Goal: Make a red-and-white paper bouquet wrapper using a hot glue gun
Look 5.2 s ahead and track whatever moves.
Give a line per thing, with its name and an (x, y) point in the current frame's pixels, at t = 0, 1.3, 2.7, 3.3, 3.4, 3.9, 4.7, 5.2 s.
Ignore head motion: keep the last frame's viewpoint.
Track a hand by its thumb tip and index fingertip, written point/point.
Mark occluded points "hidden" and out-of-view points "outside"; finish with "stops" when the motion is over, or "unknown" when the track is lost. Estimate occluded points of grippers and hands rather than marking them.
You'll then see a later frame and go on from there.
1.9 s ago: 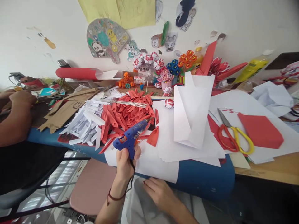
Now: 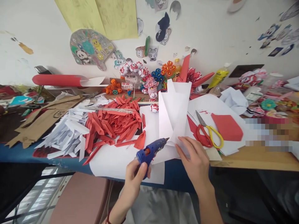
blue hot glue gun: (149, 153) (160, 146) (160, 144) (159, 145) (160, 146) (158, 142) (159, 145) (158, 142)
left hand: (144, 162)/(149, 175) (161, 152)/(158, 167) (160, 149)/(160, 162) (159, 149)/(160, 158) (159, 150)/(160, 160) (158, 148)/(159, 158) stops

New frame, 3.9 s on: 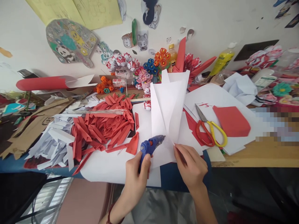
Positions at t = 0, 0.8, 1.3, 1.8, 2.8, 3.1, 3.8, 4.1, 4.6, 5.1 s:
blue hot glue gun: (149, 147) (151, 150) (149, 147) (152, 149) (152, 149) (152, 150) (148, 156) (137, 171) (125, 174) (125, 172)
folded white paper wrapper: (167, 113) (166, 113) (166, 113) (166, 112) (166, 112) (166, 112) (166, 112) (164, 114) (162, 118) (162, 116)
left hand: (148, 155)/(151, 164) (149, 156)/(151, 167) (148, 155)/(150, 166) (149, 155)/(149, 167) (151, 157)/(150, 168) (150, 157)/(149, 169) (144, 165)/(146, 163) (126, 184)/(130, 166) (114, 189)/(116, 172) (114, 184)/(116, 168)
right hand: (178, 148)/(173, 146) (178, 148)/(174, 146) (178, 148)/(174, 146) (178, 148)/(174, 146) (178, 148)/(175, 146) (178, 147)/(175, 146) (177, 148)/(174, 145) (175, 148)/(171, 143) (166, 141)/(161, 130) (163, 142)/(159, 131)

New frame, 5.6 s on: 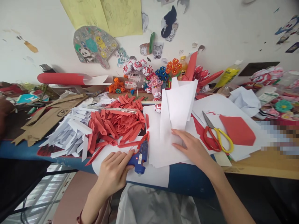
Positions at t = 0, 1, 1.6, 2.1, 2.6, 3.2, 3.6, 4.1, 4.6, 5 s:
blue hot glue gun: (140, 157) (144, 147) (148, 141) (143, 144) stops
folded white paper wrapper: (175, 117) (176, 117) (176, 117) (179, 116) (181, 115) (180, 115) (180, 115) (179, 115) (175, 121) (186, 123)
left hand: (132, 163)/(135, 150) (139, 151)/(139, 141) (151, 153)/(152, 142) (175, 151)/(177, 134) (174, 150)/(178, 133) (171, 147)/(178, 130) (177, 148)/(180, 131) (174, 147)/(177, 135) (171, 163)/(180, 158) (173, 183)/(183, 178)
right hand: (174, 142)/(172, 131) (176, 141)/(173, 132) (176, 142)/(173, 131) (177, 142)/(174, 131) (177, 142)/(174, 131) (177, 145)/(174, 130) (176, 147)/(175, 131) (176, 148)/(175, 131) (186, 133)/(190, 130) (201, 136)/(200, 134)

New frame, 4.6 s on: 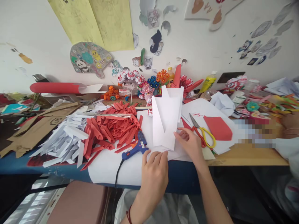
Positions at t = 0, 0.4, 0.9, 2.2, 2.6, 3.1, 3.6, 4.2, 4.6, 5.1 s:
folded white paper wrapper: (165, 123) (174, 123) (201, 97) (171, 106) stops
white paper sheet: (149, 134) (149, 134) (149, 134) (149, 134) (149, 134) (149, 134) (149, 134) (169, 135) (168, 134) (167, 132)
left hand: (163, 158)/(170, 153) (165, 177)/(173, 171) (175, 199)/(184, 196) (165, 179)/(171, 174) (166, 180)/(172, 175) (166, 181)/(172, 176) (175, 161)/(177, 155) (171, 154)/(170, 155) (166, 147)/(168, 146) (162, 150)/(172, 143)
right hand: (175, 133)/(178, 130) (186, 134)/(186, 132) (211, 111)/(209, 110) (168, 120)/(167, 111) (172, 123)/(166, 113) (172, 122)/(166, 118) (204, 141)/(200, 132) (207, 156)/(205, 146) (198, 158)/(195, 149) (201, 158)/(199, 148)

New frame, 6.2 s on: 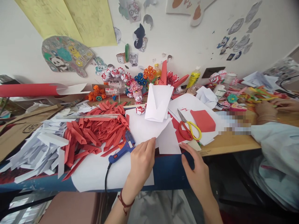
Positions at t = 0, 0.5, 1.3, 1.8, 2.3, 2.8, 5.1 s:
blue hot glue gun: (126, 147) (126, 147) (128, 146) (133, 147) (136, 142) (135, 143) (133, 145)
white paper sheet: (148, 129) (155, 133) (153, 136) stops
left hand: (152, 144)/(156, 140) (158, 156)/(162, 154) (126, 156)/(122, 148) (123, 157)/(125, 150) (128, 153)/(128, 145) (123, 158)/(125, 149) unknown
right hand: (183, 155)/(182, 145) (178, 157)/(175, 151) (169, 159)/(163, 153) (167, 157)/(161, 152) (167, 157)/(160, 153) (172, 160)/(166, 153) (205, 124)/(202, 120)

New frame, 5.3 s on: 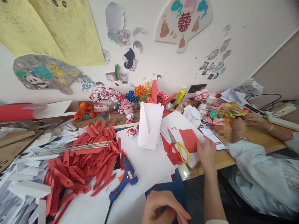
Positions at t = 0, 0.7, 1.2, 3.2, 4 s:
left hand: (172, 213)/(192, 221) (193, 198)/(203, 212) (196, 202)/(207, 216) (192, 205)/(200, 218) (194, 217)/outside
right hand: (198, 141)/(202, 135) (204, 141)/(212, 138) (212, 147)/(220, 143) (206, 148)/(204, 149) (219, 172)/(220, 170)

